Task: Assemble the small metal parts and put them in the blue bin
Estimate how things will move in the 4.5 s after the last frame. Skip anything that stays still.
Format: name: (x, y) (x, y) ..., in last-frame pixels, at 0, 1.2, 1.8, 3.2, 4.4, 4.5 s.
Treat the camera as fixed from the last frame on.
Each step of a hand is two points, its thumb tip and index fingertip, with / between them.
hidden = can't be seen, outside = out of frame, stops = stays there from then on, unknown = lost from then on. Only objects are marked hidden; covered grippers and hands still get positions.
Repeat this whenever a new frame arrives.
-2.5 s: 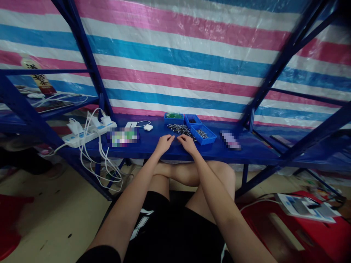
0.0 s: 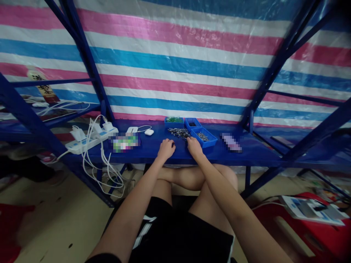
small dark metal part: (187, 139) (178, 144) stops
right hand: (191, 143)/(187, 141) (180, 145)/(179, 146) (181, 142)/(181, 144) (180, 144)/(178, 146) (181, 142)/(181, 147) (181, 142)/(181, 147)

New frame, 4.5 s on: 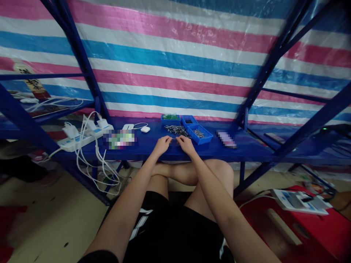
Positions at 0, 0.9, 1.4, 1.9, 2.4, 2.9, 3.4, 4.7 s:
right hand: (177, 138)/(177, 143) (180, 138)/(177, 138) (183, 140)/(181, 137) (188, 141)/(186, 139) (187, 140)/(184, 139) (187, 140)/(184, 139) (186, 139)/(183, 133) (177, 140)/(173, 138)

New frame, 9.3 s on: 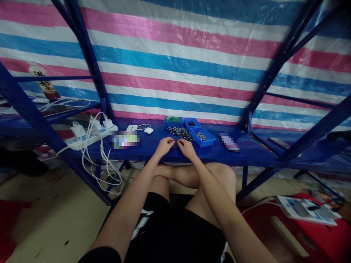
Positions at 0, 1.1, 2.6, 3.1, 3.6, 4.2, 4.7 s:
small dark metal part: (176, 142) (176, 141) (177, 141) (176, 141) (176, 141) (176, 141) (188, 126)
right hand: (179, 143)/(177, 144) (179, 142)/(177, 143) (180, 142)/(178, 142) (179, 142)/(177, 144) (178, 144)/(177, 143) (179, 143)/(176, 144) (189, 127)/(187, 128)

